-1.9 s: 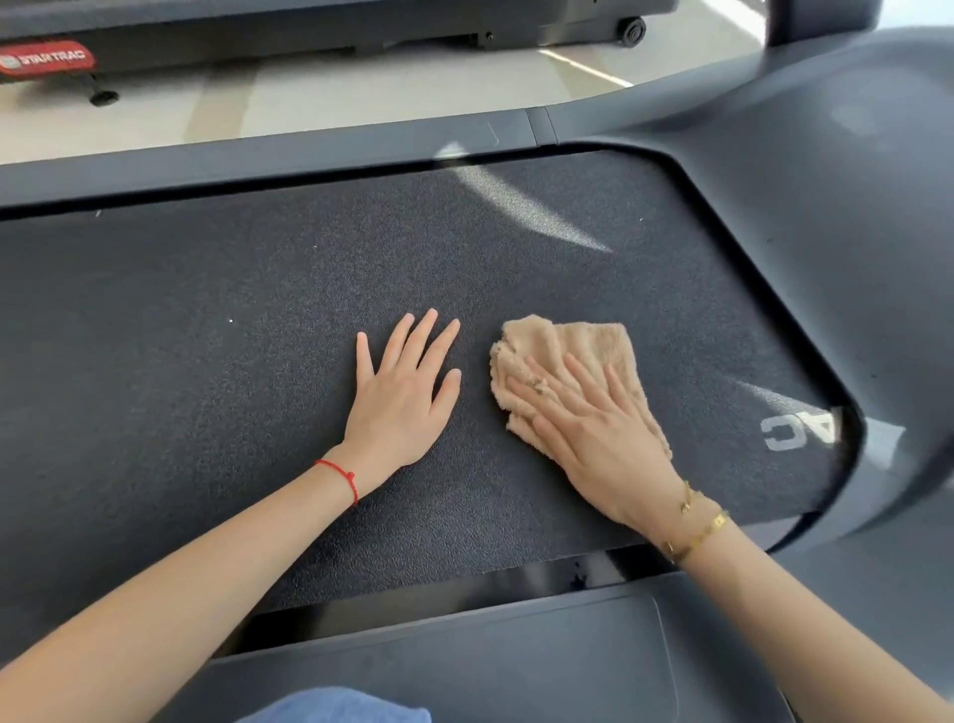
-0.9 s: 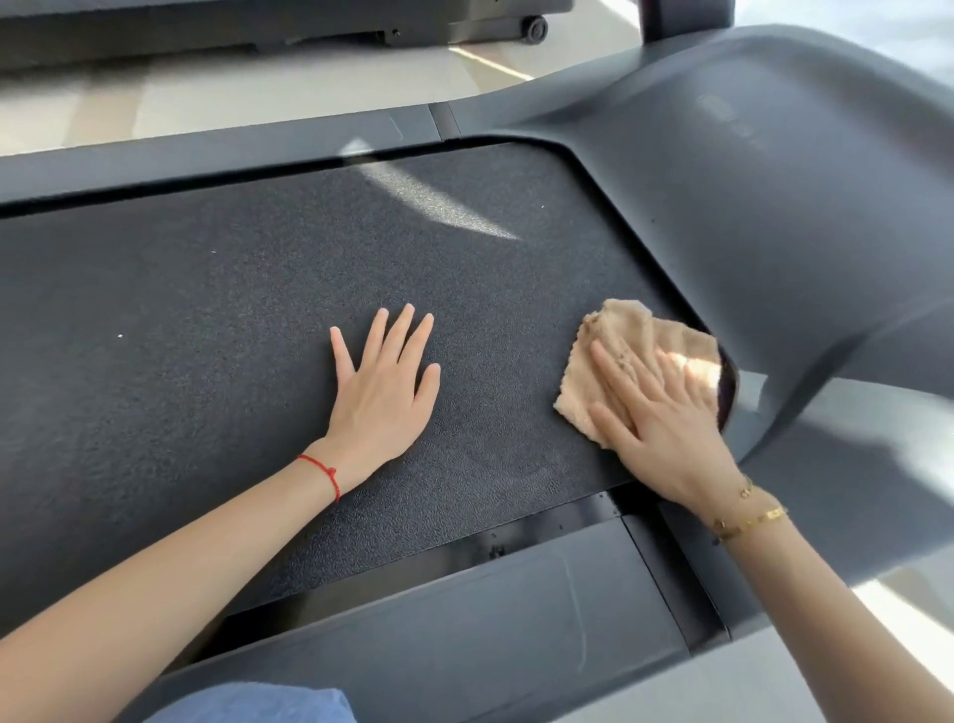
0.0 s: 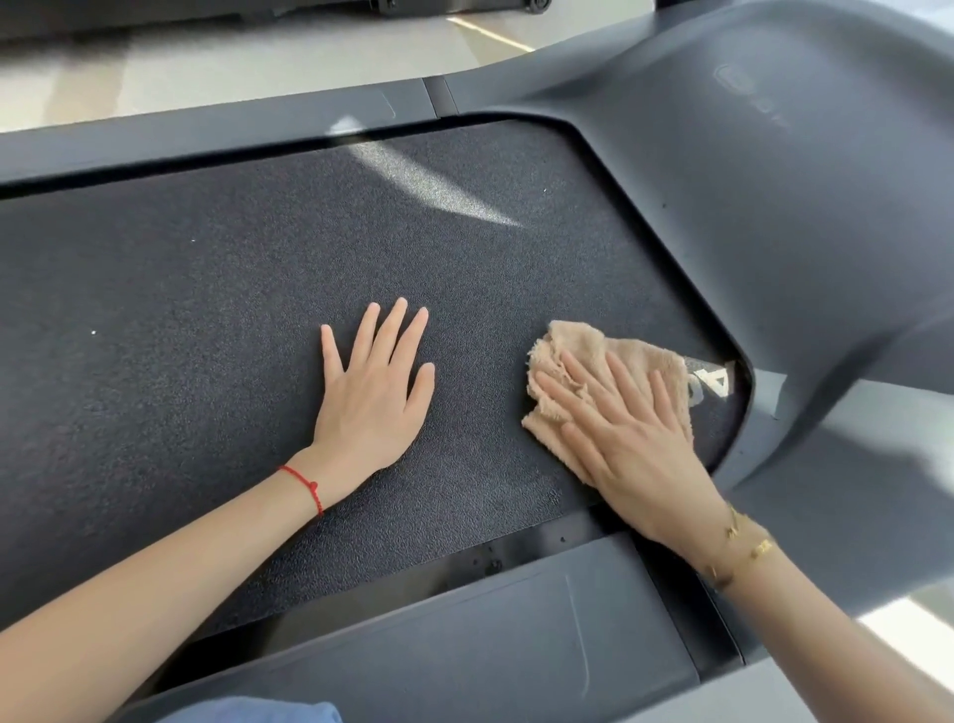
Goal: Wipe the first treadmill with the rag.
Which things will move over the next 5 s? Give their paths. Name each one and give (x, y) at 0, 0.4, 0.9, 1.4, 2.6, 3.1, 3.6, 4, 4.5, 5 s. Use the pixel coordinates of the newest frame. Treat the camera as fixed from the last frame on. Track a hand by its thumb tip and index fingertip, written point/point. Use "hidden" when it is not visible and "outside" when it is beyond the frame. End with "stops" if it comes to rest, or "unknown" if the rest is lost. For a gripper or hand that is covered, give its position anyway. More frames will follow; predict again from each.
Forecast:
beige cleaning rag: (604, 394) (603, 339) (571, 270) (513, 259) (375, 447) (500, 438) (624, 389) (412, 407) (278, 501) (264, 437)
left hand: (425, 362)/(417, 307) (424, 363)/(417, 308) (425, 362)/(417, 306) (324, 377)/(315, 322) (238, 435)/(239, 377) (247, 429)/(240, 373) (247, 431)/(244, 374) (242, 431)/(243, 372) (157, 473)/(154, 411) (128, 487)/(123, 424)
right hand: (568, 422)/(546, 372) (562, 362)/(545, 314) (538, 278)/(525, 240) (487, 268)/(466, 234) (347, 499)/(314, 448) (454, 478)/(439, 416) (568, 409)/(563, 352) (408, 455)/(358, 404) (272, 577)/(203, 545) (277, 504)/(224, 428)

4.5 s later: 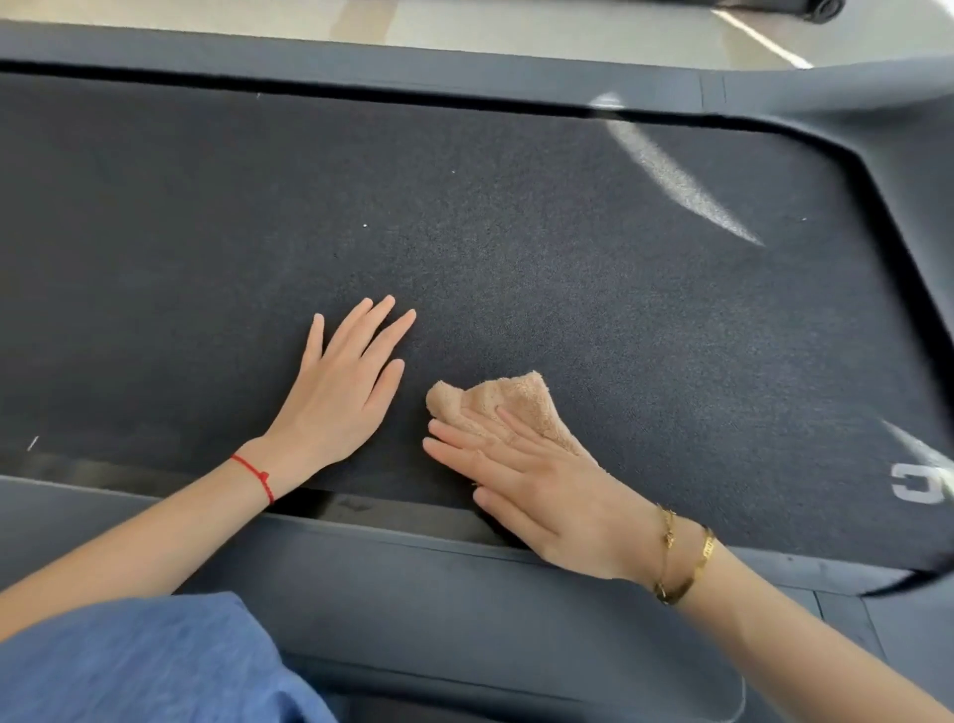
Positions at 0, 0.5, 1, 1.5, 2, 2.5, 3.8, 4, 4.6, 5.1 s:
beige cleaning rag: (504, 425) (498, 368) (483, 349) (448, 447) (439, 448) (489, 458) (496, 373) (436, 420) (280, 428) (344, 400)
left hand: (394, 361)/(405, 311) (373, 364)/(381, 312) (374, 365)/(381, 313) (374, 366)/(382, 313) (375, 366)/(383, 315) (372, 363)/(382, 313) (374, 363)/(383, 313) (373, 364)/(383, 314) (259, 342)/(271, 294) (259, 341)/(268, 294)
right hand: (481, 484)/(437, 434) (489, 426)/(474, 346) (475, 392)/(462, 354) (439, 481)/(414, 403) (440, 479)/(417, 423) (503, 487)/(472, 443) (482, 389)/(476, 343) (438, 437)/(413, 388) (283, 442)/(260, 405) (343, 421)/(334, 369)

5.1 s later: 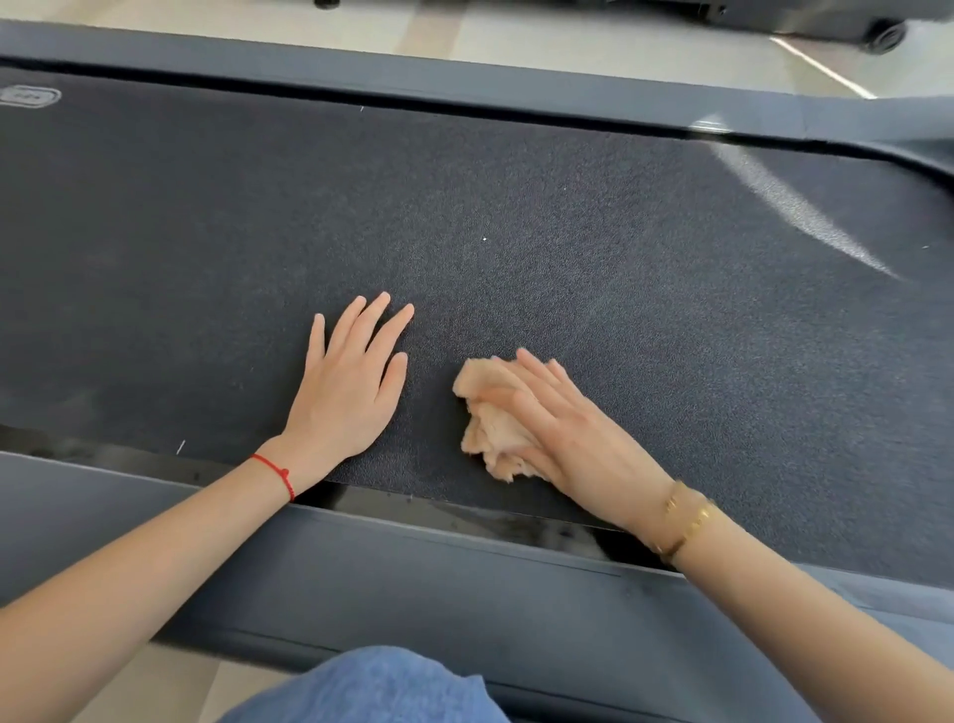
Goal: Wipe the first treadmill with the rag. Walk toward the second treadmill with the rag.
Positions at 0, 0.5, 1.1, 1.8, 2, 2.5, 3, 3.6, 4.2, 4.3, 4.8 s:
beige cleaning rag: (507, 417) (506, 420) (485, 384) (474, 380) (474, 380) (502, 337) (403, 85) outside outside outside hidden
left hand: (396, 353)/(402, 307) (395, 353)/(401, 306) (396, 355)/(400, 306) (396, 355)/(399, 306) (397, 356)/(400, 307) (391, 343)/(393, 298) (140, 118)/(172, 121) outside outside outside unknown
right hand: (500, 439)/(483, 385) (500, 448)/(484, 403) (510, 370)/(520, 315) (488, 391)/(523, 362) (492, 386)/(526, 353) (508, 333)/(555, 300) (393, 90)/(468, 76) outside outside outside unknown

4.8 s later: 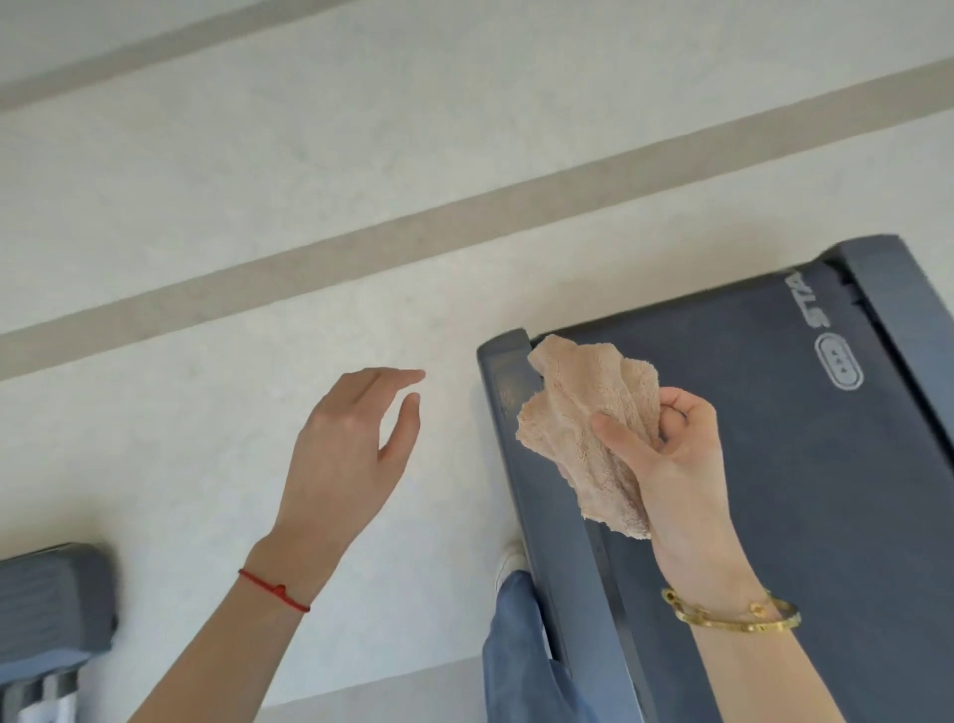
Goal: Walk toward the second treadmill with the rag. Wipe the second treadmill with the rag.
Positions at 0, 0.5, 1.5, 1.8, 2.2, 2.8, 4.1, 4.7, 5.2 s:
beige cleaning rag: (592, 428) outside hidden hidden hidden hidden outside outside outside
left hand: (406, 403)/(417, 376) outside outside outside unknown
right hand: (596, 423)/(643, 396) outside unknown

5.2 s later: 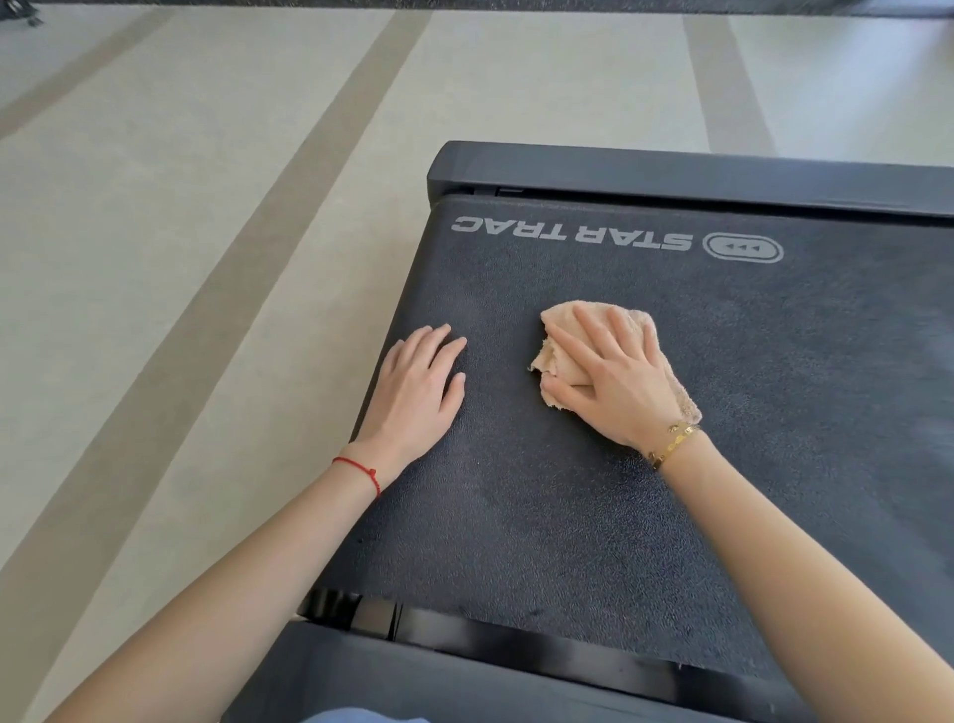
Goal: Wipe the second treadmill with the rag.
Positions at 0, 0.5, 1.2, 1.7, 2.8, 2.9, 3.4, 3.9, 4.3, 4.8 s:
beige cleaning rag: (608, 358) (578, 310) (486, 236) (517, 238) (567, 249) (571, 254) (586, 250) (582, 294) (564, 351) (509, 405)
left hand: (456, 373)/(458, 339) (468, 350)/(464, 307) (468, 351)/(462, 309) (468, 352)/(462, 309) (469, 353)/(464, 308) (469, 353)/(464, 309) (470, 352)/(463, 310) (464, 352)/(463, 310) (452, 383)/(458, 344) (423, 413)/(430, 370)
right hand: (552, 381)/(553, 328) (536, 306)/(531, 275) (469, 250)/(456, 227) (507, 256)/(484, 224) (543, 258)/(541, 221) (541, 255)/(538, 222) (568, 250)/(563, 216) (564, 297)/(550, 262) (551, 379)/(543, 322) (499, 423)/(488, 359)

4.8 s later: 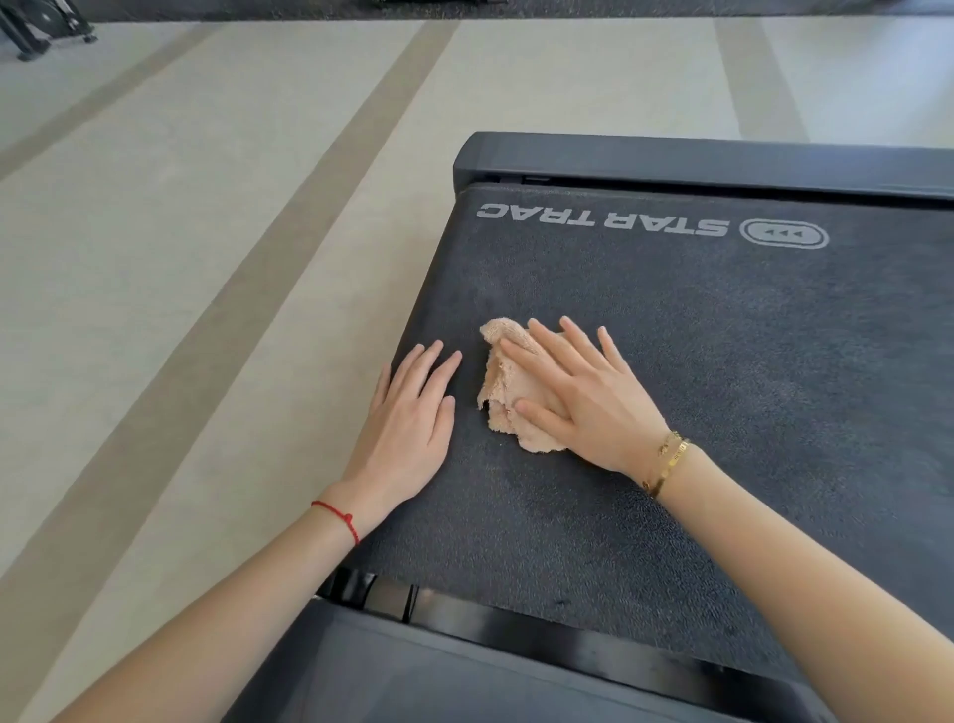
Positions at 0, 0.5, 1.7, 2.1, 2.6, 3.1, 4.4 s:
beige cleaning rag: (534, 385) (533, 398) (496, 514) (445, 419) (438, 352) (486, 487) (589, 368)
left hand: (443, 393)/(451, 349) (442, 394)/(449, 350) (402, 437)/(413, 392) (381, 517)/(377, 458) (366, 527)/(357, 470) (414, 467)/(416, 415) (510, 348)/(509, 306)
right hand: (523, 403)/(512, 337) (515, 422)/(495, 374) (495, 537)/(466, 487) (445, 438)/(417, 387) (444, 364)/(422, 312) (518, 502)/(479, 443) (612, 397)/(594, 339)

